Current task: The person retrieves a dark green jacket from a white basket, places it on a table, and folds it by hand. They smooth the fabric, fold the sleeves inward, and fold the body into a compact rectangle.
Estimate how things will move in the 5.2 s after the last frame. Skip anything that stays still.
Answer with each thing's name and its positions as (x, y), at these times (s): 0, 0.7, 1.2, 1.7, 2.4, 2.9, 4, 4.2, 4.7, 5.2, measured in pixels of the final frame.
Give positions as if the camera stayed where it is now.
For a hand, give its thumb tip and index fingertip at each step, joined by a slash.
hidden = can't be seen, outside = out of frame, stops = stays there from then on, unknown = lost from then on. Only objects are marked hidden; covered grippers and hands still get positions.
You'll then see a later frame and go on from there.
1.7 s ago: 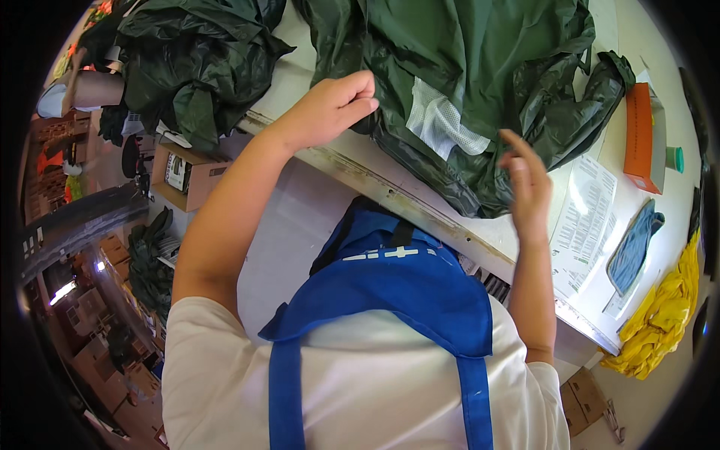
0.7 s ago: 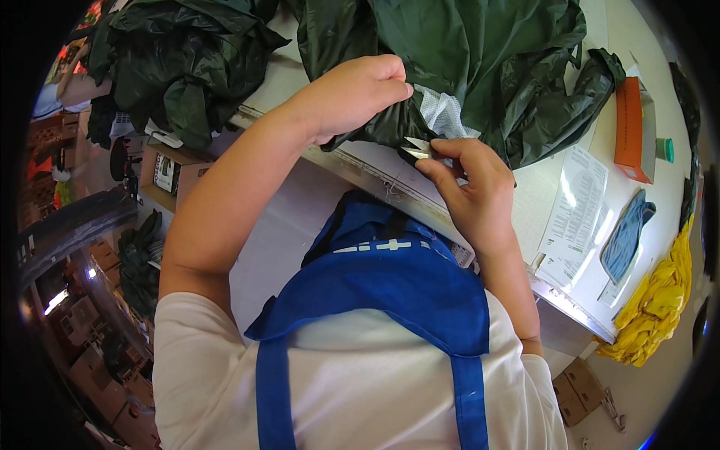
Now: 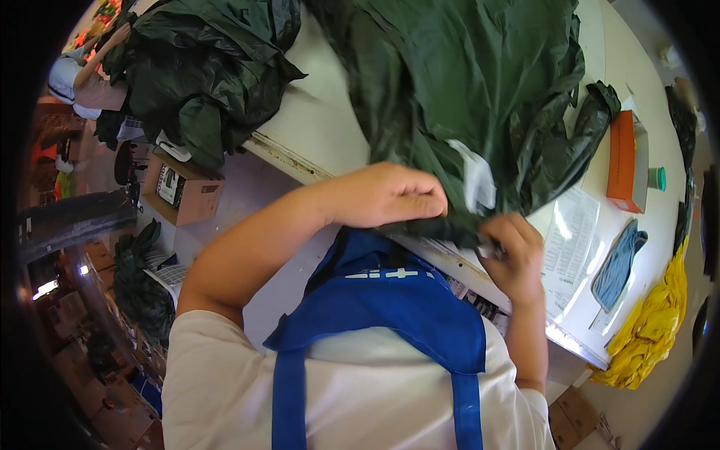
dark green rain jacket: (467, 90) (473, 107) (495, 128) (501, 121) (509, 110) (492, 124) (490, 125) (486, 122) (484, 120) (481, 114)
small metal thread snips: (491, 250) hidden hidden hidden (569, 176) (552, 188) (542, 176) (504, 173) (483, 177) (519, 168)
left hand: (437, 198)/(435, 197) (367, 172)/(364, 134) (390, 165)/(384, 135) (429, 151)/(437, 130) (485, 169)/(494, 157) (475, 250)/(476, 247) (457, 190)/(467, 154) (457, 188)/(467, 150) (457, 188)/(465, 152) (460, 191)/(467, 159)
right hand: (484, 250)/(484, 232) (441, 134)/(446, 125) (532, 186)/(532, 191) (533, 178)/(546, 158) (551, 175)/(546, 154) (545, 184)/(544, 178) (538, 186)/(546, 155) (509, 187)/(502, 146) (491, 189)/(479, 151) (510, 182)/(519, 158)

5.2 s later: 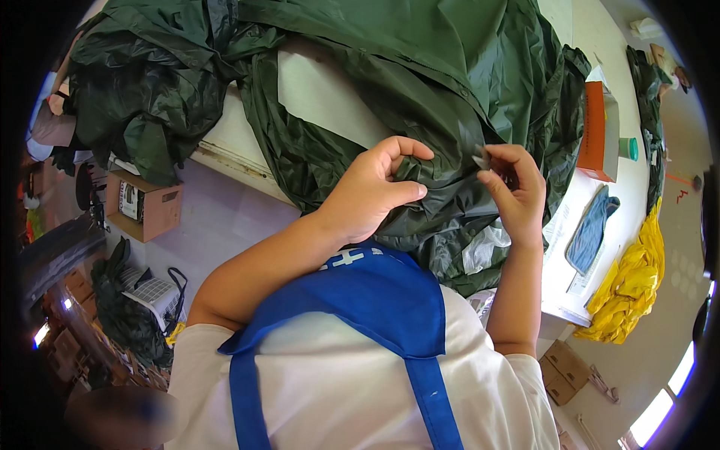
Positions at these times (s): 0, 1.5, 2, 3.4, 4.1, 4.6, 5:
dark green rain jacket: (444, 107) (414, 76) (404, 76) (410, 99) (415, 90) (416, 92) (421, 93)
small metal thread snips: (487, 162) hidden (450, 109) (447, 178) (412, 245) (411, 190) (407, 187)
left hand: (423, 193)/(430, 157) (315, 125)/(317, 113) (321, 120)/(336, 102) (331, 175)/(328, 137) (356, 175)/(364, 165) stops
right hand: (477, 177)/(487, 152) (415, 115)/(397, 116) (423, 111)/(436, 104) (417, 184)/(419, 188) (389, 229)/(392, 211) (412, 208)/(427, 176) (404, 204)/(422, 178)

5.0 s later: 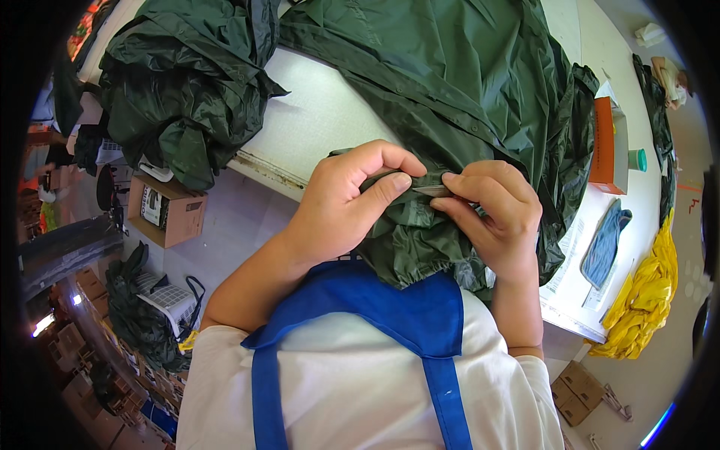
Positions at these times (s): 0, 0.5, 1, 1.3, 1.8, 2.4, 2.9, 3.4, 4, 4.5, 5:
dark green rain jacket: (456, 112) (455, 119) (465, 123) (496, 124) (445, 125) (437, 127) (459, 128) (465, 125) (458, 127) (467, 128) (467, 129)
small metal thread snips: (444, 190) (471, 214) (489, 231) (496, 239) (508, 202) (518, 166) (520, 204) (529, 186) (539, 163) (540, 170) (533, 171)
left hand: (407, 182)/(413, 172) (242, 68)/(247, 28) (398, 169)/(382, 163) (500, 139)/(480, 111) (397, 146)/(404, 134) (398, 152)/(398, 139) (446, 153)/(455, 130) (494, 178)/(504, 174) (496, 154)/(516, 146) (506, 143)/(509, 142) (506, 145)/(509, 145)
right hand: (441, 205)/(457, 182) (516, 169)/(528, 167) (547, 194)/(554, 186) (504, 236)/(500, 225) (508, 210)/(509, 192) (515, 152)/(516, 143) (511, 187)/(517, 177) (524, 187)/(528, 174) (517, 169)/(522, 145) (536, 179)/(549, 167) (535, 182)/(546, 172)

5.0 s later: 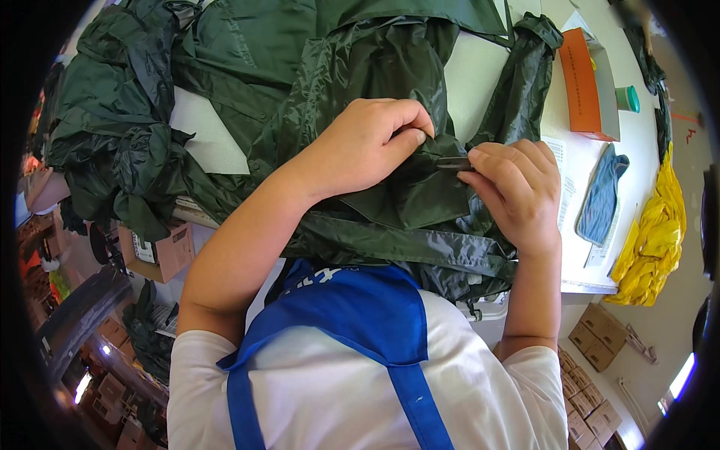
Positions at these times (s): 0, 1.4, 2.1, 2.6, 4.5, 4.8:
dark green rain jacket: (354, 129) (323, 41) (262, 122) (288, 153) (303, 169) (311, 166)
small metal thread snips: (462, 163) hidden hidden hidden (481, 264) (476, 258)
left hand: (416, 134)/(423, 131) (377, 71)/(420, 67) (304, 160)/(325, 149) (350, 281)/(422, 276) (396, 232)/(427, 254) (411, 243)/(438, 258)
right hand: (469, 176)/(481, 162) (456, 167)/(449, 136) (546, 183)/(497, 161) (547, 169)/(535, 152) (449, 266)/(503, 271) (444, 264)/(497, 262)

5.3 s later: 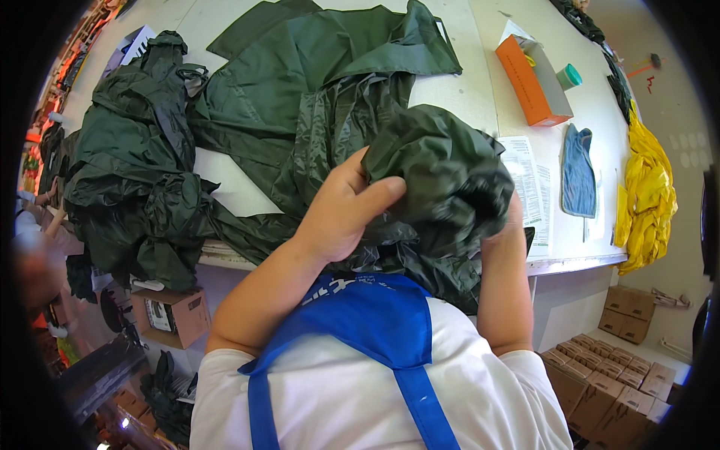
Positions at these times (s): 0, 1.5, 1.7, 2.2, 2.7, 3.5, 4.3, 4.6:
dark green rain jacket: (349, 141) (334, 152) (333, 151) (338, 150) (342, 146) (352, 144) (368, 144) (369, 150)
left hand: (389, 171)/(407, 153) (375, 163)/(411, 162) (372, 162)/(408, 161) (376, 162)/(410, 161) (383, 163)/(412, 169) (425, 247)/(446, 231) outside (322, 182)/(316, 155)
right hand: (485, 158)/(461, 148) (439, 198)/(457, 176) (439, 202)/(457, 180) (432, 198)/(447, 179) (435, 194)/(452, 175) (453, 172)/(463, 166) (490, 210)/(497, 201) (567, 176)/(573, 180)

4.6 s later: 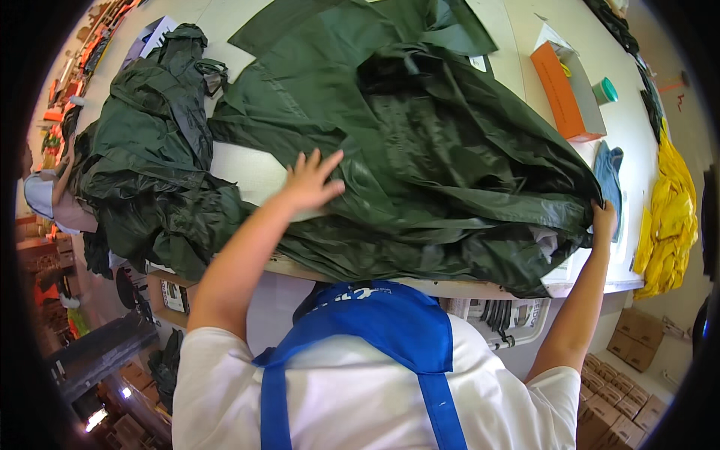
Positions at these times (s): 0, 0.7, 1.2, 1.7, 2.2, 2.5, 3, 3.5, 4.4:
dark green rain jacket: (394, 152) (394, 148) (388, 152) (369, 158) (370, 177) (374, 187) (362, 194) (367, 201) (367, 205)
small metal thread snips: hidden (434, 203) (413, 131) (420, 138) (468, 58) (427, 124) (383, 168) (390, 159) (417, 216)
left hand: (341, 187)/(337, 157) (403, 154)/(380, 150) (404, 168)/(407, 153) (403, 174)/(409, 171) (348, 229)/(346, 203) (330, 202)/(333, 195) (312, 219)/(284, 203) (356, 215)/(357, 201) (352, 222)/(323, 191)
right hand: (594, 200)/(599, 204) (444, 205)/(443, 192) (422, 139)/(395, 123) (415, 165)/(404, 156) (458, 77)/(446, 70) (426, 139)/(423, 137) (374, 189)/(371, 188) (383, 176)/(376, 173) (387, 237)/(401, 198)

